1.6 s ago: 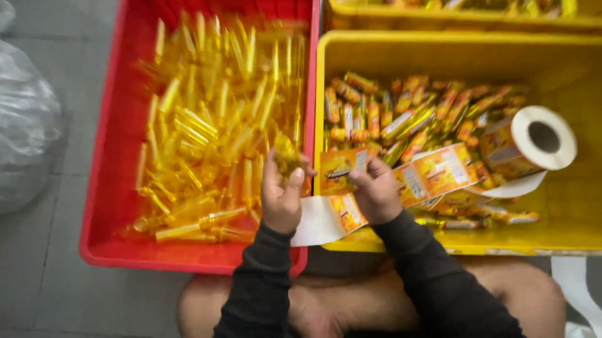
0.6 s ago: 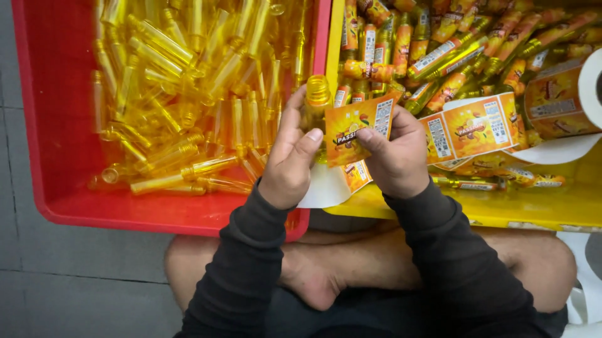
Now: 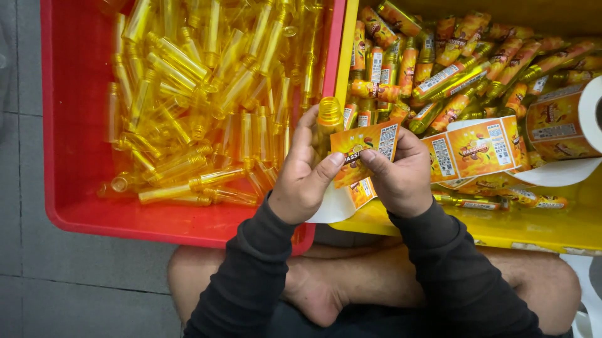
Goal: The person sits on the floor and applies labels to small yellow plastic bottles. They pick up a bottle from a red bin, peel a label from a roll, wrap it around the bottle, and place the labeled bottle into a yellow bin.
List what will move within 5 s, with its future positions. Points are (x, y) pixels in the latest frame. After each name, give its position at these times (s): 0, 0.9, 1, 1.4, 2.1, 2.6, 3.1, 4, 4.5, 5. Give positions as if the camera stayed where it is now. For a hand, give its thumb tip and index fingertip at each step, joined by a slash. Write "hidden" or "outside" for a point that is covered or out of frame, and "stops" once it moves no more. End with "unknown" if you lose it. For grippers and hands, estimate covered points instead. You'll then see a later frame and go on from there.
yellow plastic bottle: (327, 134) (329, 133) (331, 133) (331, 133) (335, 137) (340, 136) (336, 139) (337, 136) stops
orange printed label: (363, 152) (360, 149) (359, 149) (360, 150) (359, 149) (365, 144) (357, 144) (354, 143) stops
left hand: (340, 158)/(322, 102) (343, 156)/(327, 102) (343, 156)/(326, 102) (342, 156)/(327, 103) (343, 156)/(332, 102) (359, 188)/(335, 109) (351, 162)/(343, 111) (350, 161)/(350, 122) (341, 149)/(344, 112) (357, 173)/(341, 108)
right hand: (364, 155)/(373, 142) (360, 153)/(369, 141) (360, 153)/(370, 141) (360, 153)/(368, 140) (359, 152)/(365, 138) (376, 140)/(377, 134) (380, 130)/(371, 140) (379, 130)/(368, 139) (370, 131)/(362, 147) (375, 132)/(363, 141)

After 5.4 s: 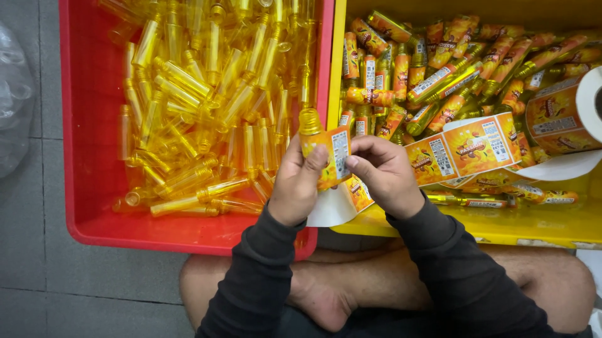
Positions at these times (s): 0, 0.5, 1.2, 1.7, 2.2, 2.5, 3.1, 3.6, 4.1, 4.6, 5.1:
yellow plastic bottle: (316, 148) (326, 149) (336, 141) (306, 206) (372, 243) (394, 229) hidden hidden hidden hidden hidden
orange printed label: (327, 158) (334, 157) (340, 146) (307, 213) (373, 245) (395, 234) hidden hidden hidden hidden hidden
strip of orange labels on a roll: (465, 149) (465, 149) (465, 149) (465, 149) (465, 149) (465, 149) (452, 144) (409, 158) (417, 183) (420, 179) (400, 171)
orange printed label: (359, 192) (359, 192) (359, 192) (359, 192) (359, 192) (359, 192) (366, 200) (343, 206) (352, 248) (372, 252) (376, 259)
left hand: (316, 148)/(324, 132) (323, 155)/(326, 128) (350, 161)/(335, 124) (283, 184)/(311, 179) (404, 255)/(380, 226) (427, 234)/(397, 199) (338, 209)/(305, 178) (331, 260)/(288, 222) (324, 302)/(311, 266) (333, 284)/(330, 256) (362, 269)/(364, 259)
right hand: (348, 159)/(345, 156) (348, 152)/(349, 158) (351, 150)/(356, 149) (371, 137)/(381, 145) (385, 295)/(387, 236) (406, 281)/(410, 222) (406, 200)/(412, 169) (412, 178)/(415, 164) (379, 242)/(392, 215) (397, 233)/(387, 239) (373, 286)/(383, 251)

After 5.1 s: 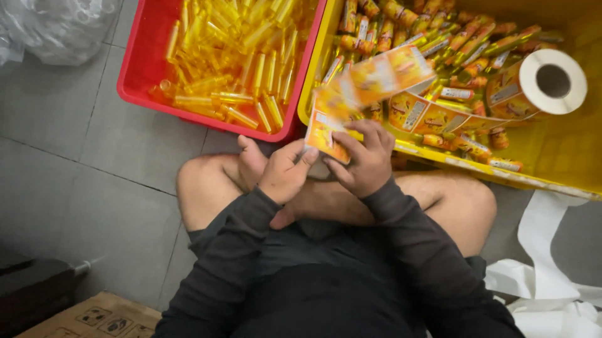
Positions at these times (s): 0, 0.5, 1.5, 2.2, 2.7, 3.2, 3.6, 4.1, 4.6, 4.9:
strip of orange labels on a roll: (362, 84) (359, 75) (429, 74) stops
yellow plastic bottle: hidden hidden hidden hidden (283, 91) (305, 104) (305, 99) (319, 75) (319, 72) (322, 76)
orange printed label: (327, 137) (324, 135) (276, 141) (339, 84) (372, 77) (382, 89) (379, 83) (382, 81) (363, 80) (359, 82)
left hand: (316, 149)/(321, 151) (311, 163)/(318, 163) (275, 151)/(244, 117) (237, 87)/(238, 84) (291, 100)/(276, 89) (306, 108)/(291, 96) (305, 102)/(285, 83) (311, 79)/(310, 51) (317, 82)/(310, 49) (316, 83)/(314, 53)
right hand: (321, 159)/(334, 134) (325, 158)/(321, 146) (273, 185)/(281, 140) (351, 83)/(355, 82) (374, 101)/(391, 81) (389, 94)/(397, 91) (386, 92)/(392, 84) (390, 85)/(395, 79) (366, 79)/(377, 68) (360, 80)/(370, 67)

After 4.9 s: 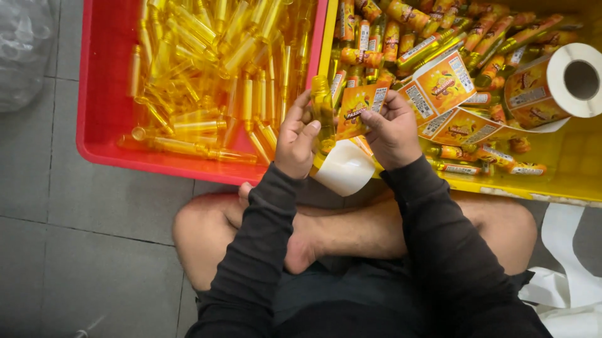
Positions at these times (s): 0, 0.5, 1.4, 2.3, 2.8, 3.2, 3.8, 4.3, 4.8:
yellow plastic bottle: (323, 115) (320, 112) (310, 122) (313, 107) (310, 111) (309, 124) (306, 108) (308, 112) (312, 111)
orange printed label: (361, 111) (359, 108) (365, 111) (362, 96) (369, 94) (362, 100) (354, 97) (357, 106) (407, 132)
left hand: (317, 123)/(310, 89) (314, 121)/(308, 89) (305, 131)/(301, 103) (305, 113)/(302, 87) (304, 117)/(302, 92) (302, 116)/(297, 92) (299, 113)/(299, 88) (300, 116)/(300, 91) (306, 118)/(304, 89)
right hand: (364, 112)/(374, 96) (366, 116)/(376, 99) (377, 111)/(382, 103) (370, 94)/(379, 86) (367, 98)/(384, 81) (361, 106)/(372, 87) (351, 100)/(359, 86) (355, 110)/(363, 94) (395, 141)/(409, 120)

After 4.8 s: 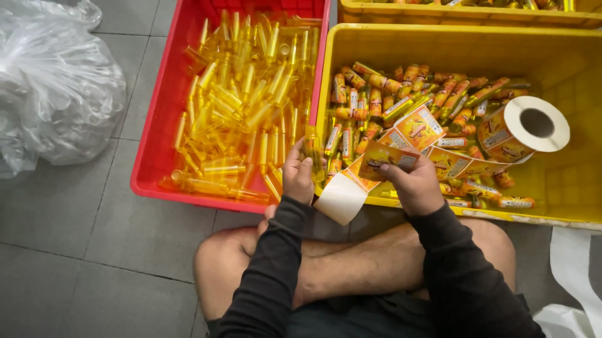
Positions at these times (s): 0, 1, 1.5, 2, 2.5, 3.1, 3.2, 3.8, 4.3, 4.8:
orange printed label: (387, 163) (360, 156) (361, 157) (358, 158) (357, 155) (351, 157) (351, 157) (347, 157) stops
left hand: (309, 159)/(306, 138) (311, 159)/(305, 138) (313, 161)/(307, 138) (314, 160)/(309, 135) (321, 159)/(312, 130) (322, 161)/(317, 131) (322, 162)/(317, 131) (328, 161)/(319, 133) stops
right hand: (378, 170)/(387, 154) (351, 161)/(355, 150) (354, 163)/(356, 148) (350, 162)/(355, 148) (349, 159)/(354, 146) (344, 161)/(350, 149) (342, 161)/(349, 148) (338, 161)/(346, 148) stops

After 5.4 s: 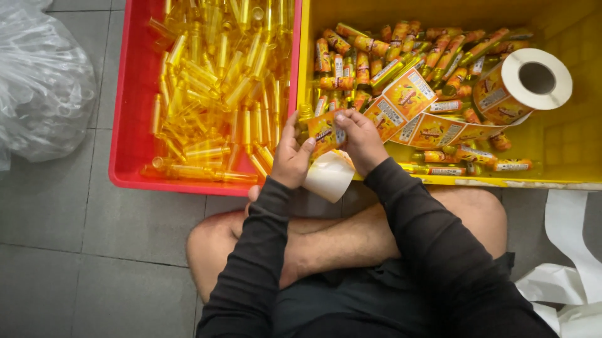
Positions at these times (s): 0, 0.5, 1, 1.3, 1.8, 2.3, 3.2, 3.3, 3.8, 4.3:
left hand: (313, 142)/(298, 110) (318, 151)/(299, 112) (317, 146)/(302, 110) (298, 113)/(299, 106) (299, 115)/(302, 112) (315, 133)/(301, 110) (304, 127)/(302, 113) (311, 132)/(305, 113) (322, 153)/(305, 114) (319, 149)/(303, 117)

